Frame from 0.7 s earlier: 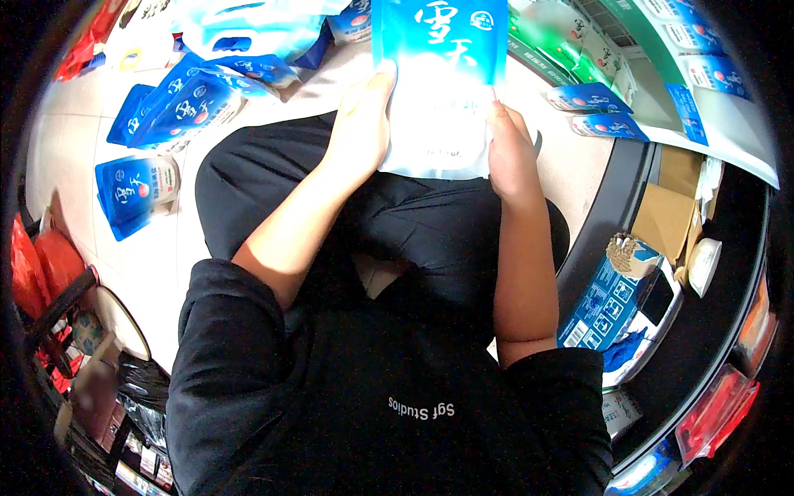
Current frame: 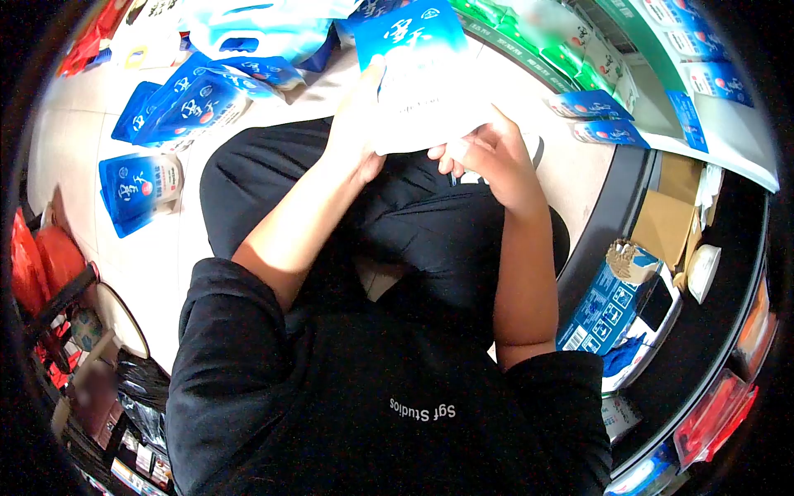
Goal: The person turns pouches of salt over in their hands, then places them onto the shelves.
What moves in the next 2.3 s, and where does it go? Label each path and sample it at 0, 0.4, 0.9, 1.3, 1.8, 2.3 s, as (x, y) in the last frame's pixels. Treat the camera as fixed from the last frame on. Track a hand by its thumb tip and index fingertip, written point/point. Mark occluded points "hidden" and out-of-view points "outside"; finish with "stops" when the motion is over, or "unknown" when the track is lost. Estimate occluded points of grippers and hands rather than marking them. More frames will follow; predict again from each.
blue and white salt pouch: (419, 77) (421, 89) (433, 81) (434, 76) (436, 83) (435, 82)
left hand: (378, 62)/(418, 67) (398, 78)/(430, 86) (419, 78)/(432, 77) (420, 79)/(424, 72) (409, 77)/(425, 73) (380, 62)/(413, 67)
right hand: (455, 135)/(444, 120) (441, 129)/(436, 130) (436, 141)/(441, 117) (472, 125)/(462, 113) (451, 140)/(457, 115) (447, 141)/(454, 111)

